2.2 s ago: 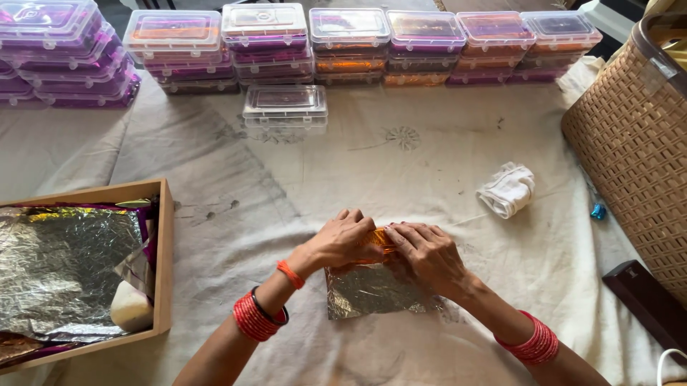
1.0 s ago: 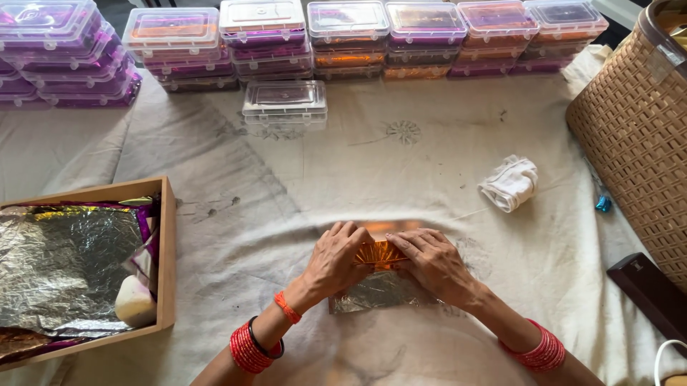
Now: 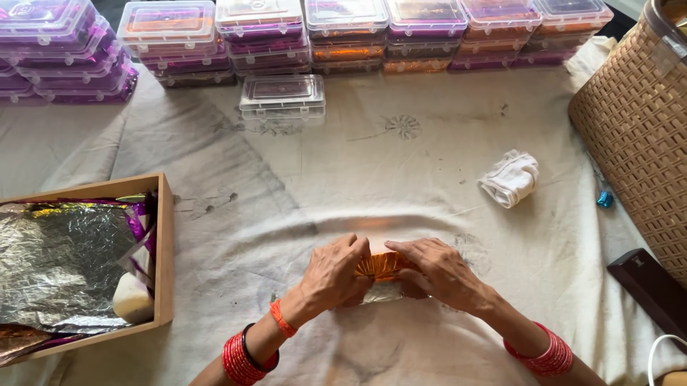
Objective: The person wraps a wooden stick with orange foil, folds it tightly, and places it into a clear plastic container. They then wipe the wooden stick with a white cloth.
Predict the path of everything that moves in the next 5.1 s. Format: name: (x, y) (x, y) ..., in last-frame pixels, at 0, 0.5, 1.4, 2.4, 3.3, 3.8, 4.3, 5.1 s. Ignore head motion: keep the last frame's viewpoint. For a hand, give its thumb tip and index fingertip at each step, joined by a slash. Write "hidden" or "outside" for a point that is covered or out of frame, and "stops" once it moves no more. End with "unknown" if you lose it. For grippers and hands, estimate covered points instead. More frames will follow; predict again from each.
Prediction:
stick wrapped in orange foil: (381, 265) (379, 261) (383, 270) (376, 250) (386, 252) (384, 248) (334, 189) (347, 219)
clear plastic container with hinged lid: (282, 96) (282, 96) (282, 96) (282, 96) (282, 96) (282, 96) (282, 96) (294, 118)
left hand: (370, 279)/(359, 257) (366, 273)/(365, 246) (368, 287)/(361, 263) (362, 251)/(367, 235) (359, 247)/(367, 236) (354, 241)/(363, 231) (301, 207)/(311, 203) (310, 216)/(330, 210)
right hand: (401, 274)/(390, 244) (396, 265)/(392, 243) (403, 283)/(388, 252) (401, 265)/(399, 238) (599, 357)/(594, 349) unknown

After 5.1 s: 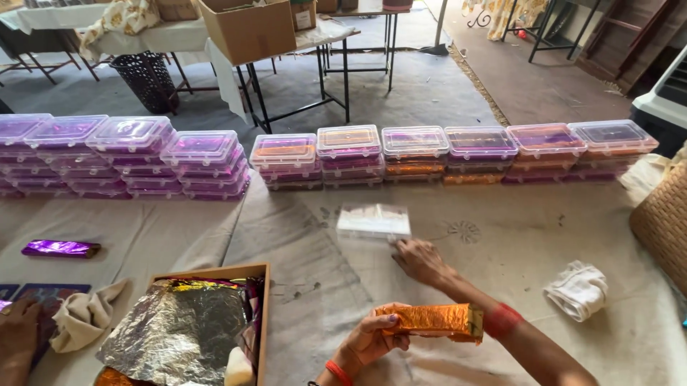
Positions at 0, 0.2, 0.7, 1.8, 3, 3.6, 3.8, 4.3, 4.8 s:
stick wrapped in orange foil: (427, 321) (436, 337) (450, 329) (451, 331) (426, 292) (417, 291) (416, 289) (420, 292) (422, 293)
clear plastic container with hinged lid: (374, 224) (407, 274) (426, 291) (426, 291) (429, 284) stops
left hand: (395, 315)/(411, 310) (399, 323)/(415, 317) (420, 329)/(429, 328) (426, 333)/(432, 332) (404, 262)/(409, 254) (406, 264)/(411, 257) (400, 269)/(410, 261) (406, 273)/(396, 266) (393, 300)/(397, 288)
right hand: (394, 255)/(396, 245) (438, 300)/(444, 296) (518, 329)/(514, 310) (470, 349)/(457, 332) (436, 303)/(429, 288) (431, 298)/(426, 283) (438, 297)/(429, 282) (436, 299)/(430, 292) (441, 300)/(432, 287)

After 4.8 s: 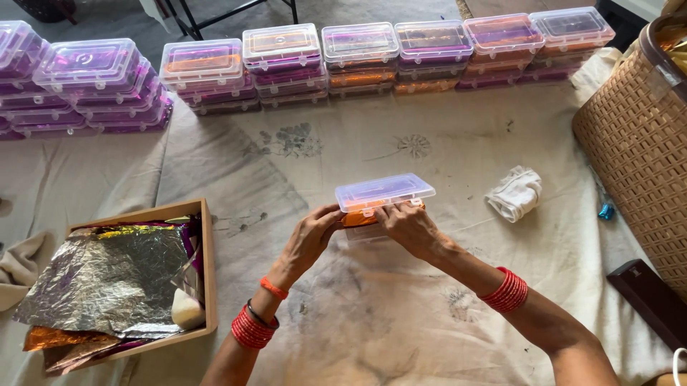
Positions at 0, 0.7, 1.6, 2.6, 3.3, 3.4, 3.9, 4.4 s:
stick wrapped in orange foil: (372, 214) (386, 216) (389, 214) (393, 207) (391, 215) (389, 216) (384, 218) (384, 224)
left hand: (343, 224)/(346, 212) (357, 231)/(357, 219) (352, 221)/(350, 206) (369, 226)/(354, 182) (353, 207)/(348, 182) (350, 202)/(345, 184) (352, 206)/(349, 199) (353, 205)/(356, 196)
right hand: (393, 219)/(384, 207) (398, 218)/(392, 211) (426, 212)/(430, 190) (418, 213)/(427, 166) (423, 219)/(435, 198) (424, 221)/(430, 211) (393, 220)/(381, 202) (397, 222)/(380, 205)

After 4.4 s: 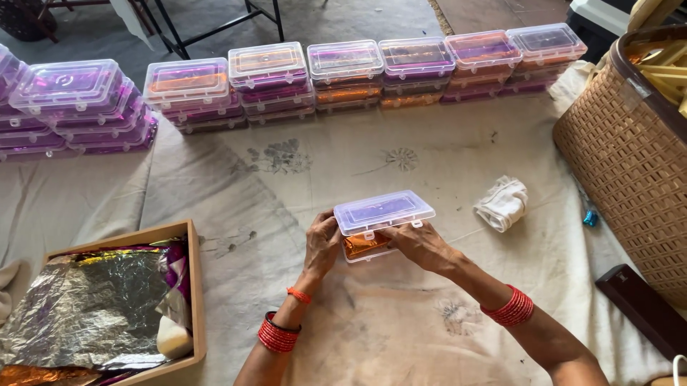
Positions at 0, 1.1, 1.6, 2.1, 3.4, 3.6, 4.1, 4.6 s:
stick wrapped in orange foil: (376, 241) (384, 245) (384, 245) (394, 249) (403, 93) (427, 49) (415, 52) (414, 43)
clear plastic container with hinged lid: (382, 224) (384, 227) (380, 226) (387, 232) (393, 81) (417, 38) (410, 47) (411, 37)
left hand: (343, 223)/(346, 213) (321, 217)/(324, 210) (351, 226)/(335, 208) (372, 261)/(342, 228) (370, 81)/(355, 88) (402, 40)/(380, 47) (400, 57)/(376, 39) (405, 62)/(394, 37)
right hand: (388, 238)/(370, 222) (421, 261)/(418, 258) (406, 264)/(408, 228) (415, 255)/(415, 225) (388, 275)/(380, 260) (385, 280)/(375, 265) (391, 278)/(377, 268) (391, 277)/(378, 266)

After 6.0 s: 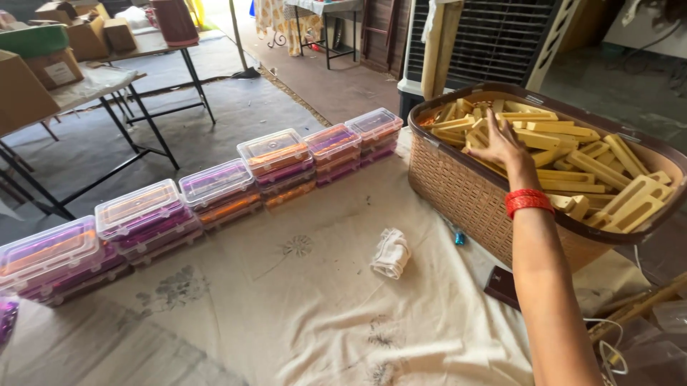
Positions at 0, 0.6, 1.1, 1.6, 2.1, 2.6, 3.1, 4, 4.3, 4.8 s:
white cloth: (391, 253) (391, 253) (391, 253) (391, 253) (391, 253) (383, 254) (377, 257) outside (263, 313) (259, 318)
slotted wooden stick: hidden hidden hidden (309, 343) (296, 372) (296, 372) (279, 385) (282, 332) (282, 348) (280, 356)
wooden stick with end holes: hidden hidden hidden (288, 326) (286, 354) stops
right hand: (466, 151)/(492, 105) (478, 161)/(491, 140) (485, 125)/(485, 126) (293, 308)/(294, 285) (372, 266)/(376, 243) (382, 264)/(378, 251) (382, 265)/(373, 251) outside (293, 322)/(264, 319) (290, 329)/(262, 332)

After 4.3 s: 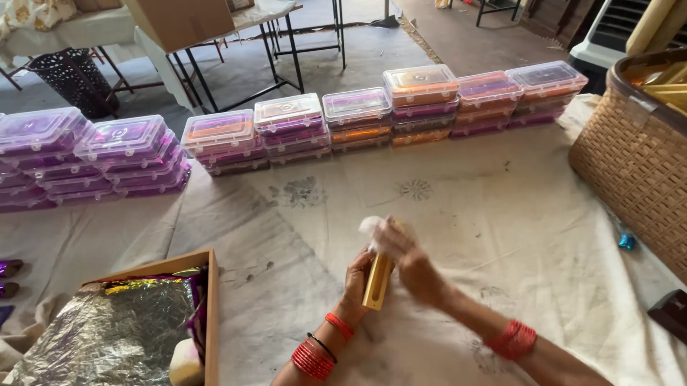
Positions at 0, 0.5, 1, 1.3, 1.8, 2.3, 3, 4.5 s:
white cloth: (376, 229) (371, 232) (382, 233) (354, 299) (366, 254) (386, 228) (387, 231) (399, 219)
slotted wooden stick: (379, 272) (375, 279) (380, 283) (382, 257) (378, 279) (374, 278) (377, 278) (392, 263)
left hand: (371, 251)/(380, 235) (369, 253)/(378, 243) (376, 260)/(387, 243) (372, 248)/(384, 236) (366, 252)/(383, 237) (372, 251)/(385, 241) (373, 252)/(385, 241) (385, 256)/(393, 240)
right hand: (400, 248)/(376, 234) (397, 253)/(372, 244) (401, 256)/(384, 241) (369, 325)/(347, 320) (392, 272)/(373, 266) (399, 257)/(384, 241) (396, 263)/(389, 238) (412, 243)/(403, 221)

